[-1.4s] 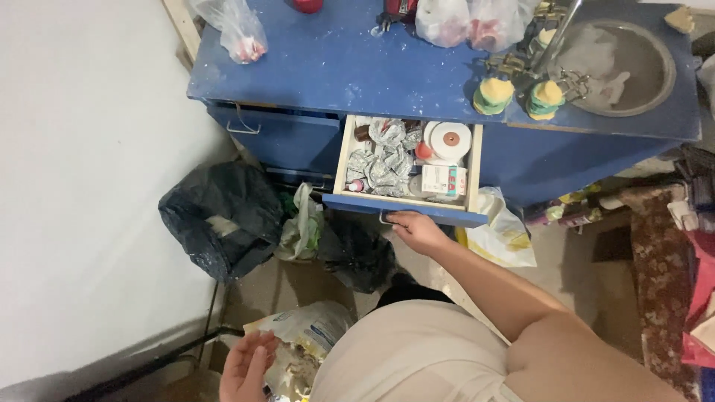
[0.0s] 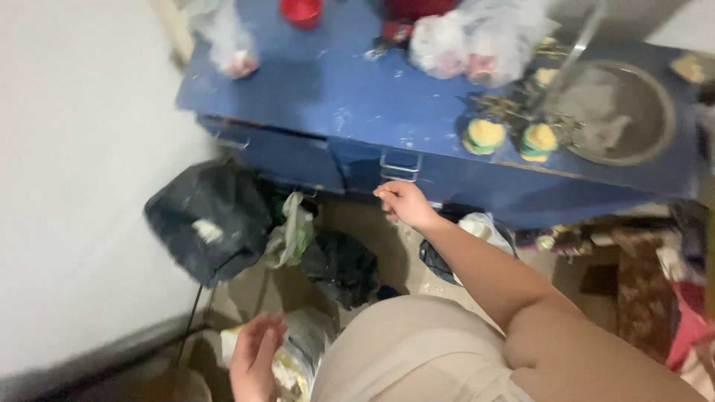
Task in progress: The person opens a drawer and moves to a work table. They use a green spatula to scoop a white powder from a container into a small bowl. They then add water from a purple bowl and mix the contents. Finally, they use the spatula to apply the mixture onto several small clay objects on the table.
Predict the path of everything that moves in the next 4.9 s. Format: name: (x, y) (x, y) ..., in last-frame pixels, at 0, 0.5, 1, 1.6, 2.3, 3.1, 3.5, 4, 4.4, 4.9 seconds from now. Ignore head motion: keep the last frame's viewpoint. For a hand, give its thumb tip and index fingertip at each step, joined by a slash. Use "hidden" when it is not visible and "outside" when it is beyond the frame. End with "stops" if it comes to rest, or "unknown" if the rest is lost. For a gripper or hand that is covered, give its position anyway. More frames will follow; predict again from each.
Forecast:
left hand: (269, 329)/(268, 318) outside/(171, 348) outside outside outside outside outside outside outside outside
right hand: (380, 191)/(375, 198) (225, 302)/(207, 340) outside outside outside outside outside outside outside outside

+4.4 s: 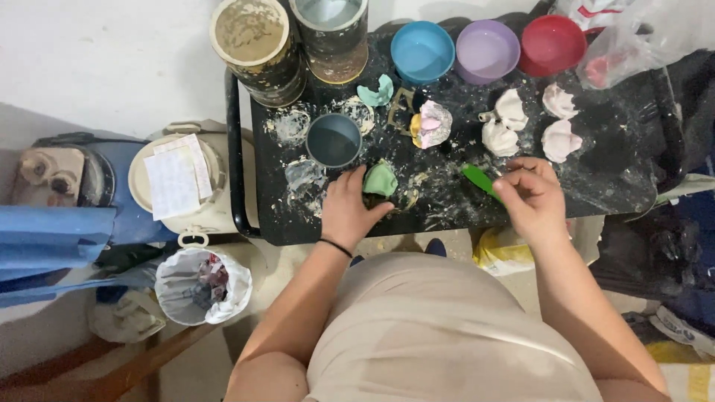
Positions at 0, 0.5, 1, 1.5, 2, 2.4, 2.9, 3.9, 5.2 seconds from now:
green spatula: (481, 181) (481, 181) (481, 181) (489, 185) (543, 174) (634, 169) (558, 109) (620, 147) (486, 211)
gray mixing bowl: (333, 140) (333, 140) (333, 140) (366, 165) (460, 176) (468, 176) (462, 174) stops
cream-rimmed powder canister: (258, 47) (258, 47) (258, 47) (258, 47) (258, 47) (258, 47) (258, 47) (258, 47) (370, 180)
green dental mold on metal frame: (380, 180) (368, 192) (293, 171) (284, 175) stops
white dental cast: (499, 138) (499, 138) (499, 138) (499, 138) (499, 138) (499, 138) (507, 144) (502, 114) (502, 114)
white dental cast: (511, 109) (511, 109) (511, 109) (511, 109) (511, 109) (511, 109) (515, 108) (528, 100) (528, 100)
pale pink dental cast: (561, 141) (561, 141) (561, 141) (561, 141) (561, 141) (561, 141) (556, 135) (589, 132) (589, 132)
left hand: (389, 204)/(362, 166) (379, 210)/(359, 177) (308, 184)/(274, 155) (345, 172)/(344, 144) (450, 167)/(450, 144) (466, 167)/(461, 140) (511, 163)/(517, 100) (446, 99)/(465, 57) (358, 223)/(348, 204)
right hand: (497, 183)/(501, 185) (475, 194)/(476, 190) (427, 207)/(425, 203) (513, 211)/(514, 197) (545, 202)/(552, 193) (593, 189)/(609, 192) (534, 149)/(571, 130) (594, 171)/(611, 155) (507, 226)/(519, 215)

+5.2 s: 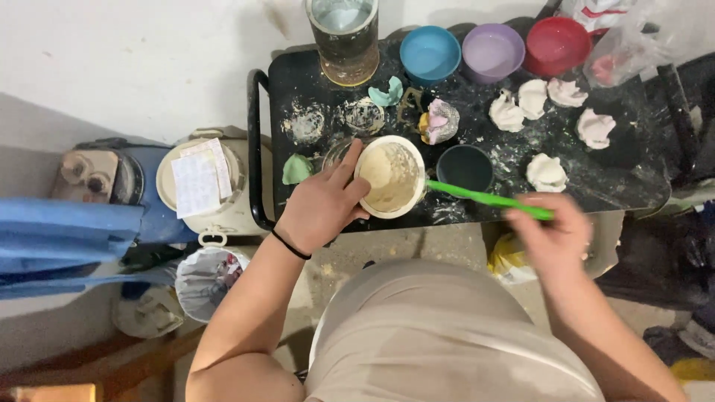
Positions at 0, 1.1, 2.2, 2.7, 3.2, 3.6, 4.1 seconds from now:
green spatula: (489, 199) (422, 188) (485, 184) (480, 178) (413, 183) (418, 193) (438, 191)
cream-rimmed powder canister: (380, 175) (391, 177) (397, 169) (395, 168) (390, 175) stops
left hand: (366, 210)/(356, 190) (402, 217)/(398, 191) (400, 209)/(395, 185) (396, 208)/(389, 185) (397, 221)/(392, 198) stops
right hand: (509, 212)/(521, 201) (427, 184)/(423, 184) (519, 186)/(512, 180) (494, 206)/(490, 189) (412, 190)/(414, 181) (428, 188)/(429, 187) (454, 186)/(451, 185)

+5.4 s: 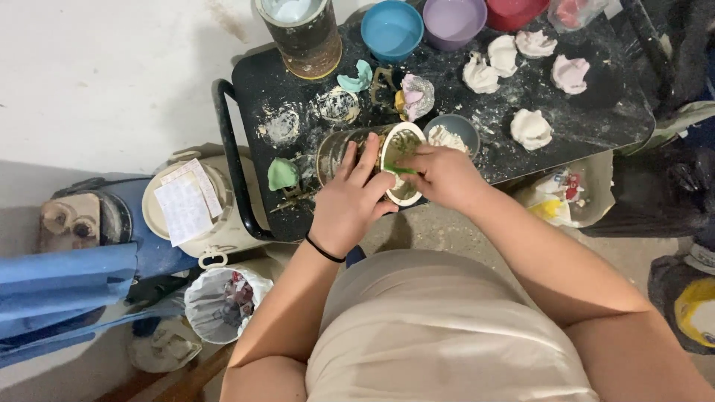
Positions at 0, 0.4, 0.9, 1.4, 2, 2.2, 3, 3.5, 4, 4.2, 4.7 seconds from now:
green spatula: (401, 168) (408, 176) (429, 161) (482, 136) (479, 147) (482, 139) (404, 174) (435, 161) (485, 147) (477, 147) (470, 148)
cream-rimmed powder canister: (378, 162) (378, 162) (378, 161) (377, 150) (378, 154) (379, 154) (376, 160) (378, 159) (373, 151) (372, 152) (354, 150)
left hand: (394, 207)/(385, 184) (395, 206)/(388, 183) (396, 203)/(386, 182) (388, 191)/(375, 171) (390, 196)/(377, 174) (389, 197)/(376, 176) (395, 205)/(385, 182) (397, 202)/(387, 180) (384, 191)/(370, 170) (383, 192)/(369, 173) (357, 192)/(338, 174)
right hand: (405, 176)/(401, 166) (421, 168)/(417, 167) (450, 154)/(446, 150) (499, 142)/(499, 135) (486, 152)/(488, 141) (496, 139)/(496, 131) (415, 165)/(410, 161) (457, 153)/(453, 149) (486, 156)/(486, 144) (483, 154)/(484, 142) (494, 143)/(495, 132)

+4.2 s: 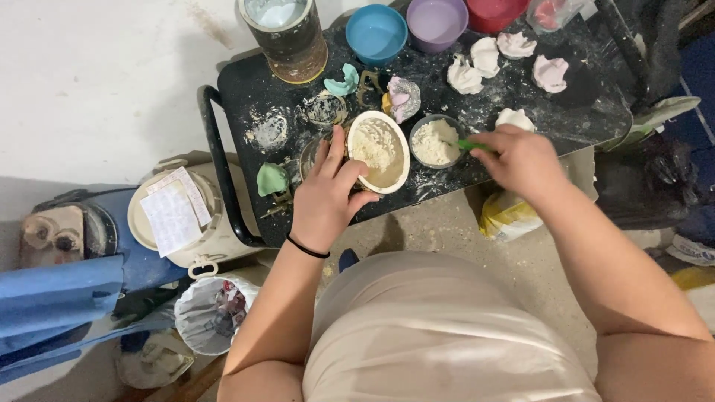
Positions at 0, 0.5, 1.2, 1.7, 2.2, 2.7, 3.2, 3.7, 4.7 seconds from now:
green spatula: (467, 145) (460, 147) (445, 166) stops
gray mixing bowl: (437, 141) (437, 141) (437, 141) (437, 141) (420, 148) stops
cream-rimmed powder canister: (363, 153) (345, 152) (217, 63) (216, 56) (221, 58) stops
purple bowl: (437, 21) (437, 21) (437, 21) (437, 21) (437, 16) (465, 21) (480, 108) (479, 126) (477, 117)
left hand: (375, 193)/(361, 174) (349, 193)/(329, 176) (229, 89)/(199, 85) (242, 77)/(202, 62) (397, 164)/(386, 150) (395, 154)/(394, 141) (397, 156)/(392, 139) (392, 172)/(388, 151) (393, 180)/(387, 160)
right hand: (472, 153)/(472, 141) (482, 142)/(482, 131) (454, 145)/(456, 149) (463, 62)/(474, 41) (435, 49)/(449, 40) (471, 57)/(485, 50) (493, 145)/(507, 134) (492, 160)/(505, 152) (492, 151)/(504, 146)

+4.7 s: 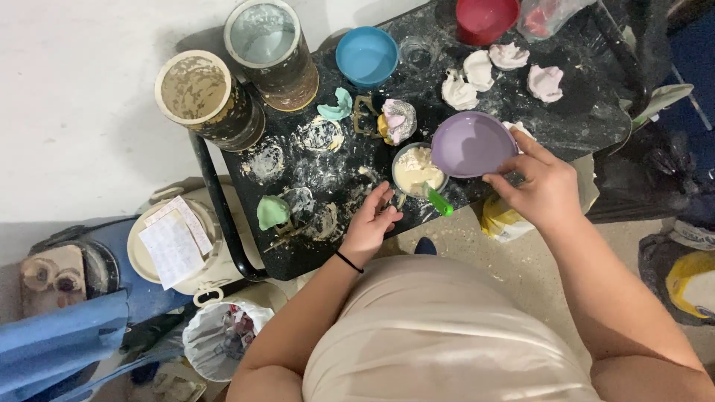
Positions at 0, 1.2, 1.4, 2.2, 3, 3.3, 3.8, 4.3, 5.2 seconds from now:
green spatula: (438, 200) (438, 200) (438, 200) (450, 178) (453, 156) (443, 181) (443, 171) (445, 166) (452, 165)
purple bowl: (474, 144) (434, 43) (424, 35) stops
left hand: (392, 207)/(384, 185) (370, 207)/(373, 200) (358, 214)/(364, 206) (427, 201)/(407, 140) (430, 198)/(407, 144) stops
right hand: (491, 173)/(503, 167) (441, 72)/(454, 67) (424, 63)/(435, 63) (436, 189)/(437, 173) (444, 161)/(439, 157) (431, 194)/(426, 186) (429, 181)/(426, 174) (428, 179)/(428, 173) (438, 173)/(433, 168)

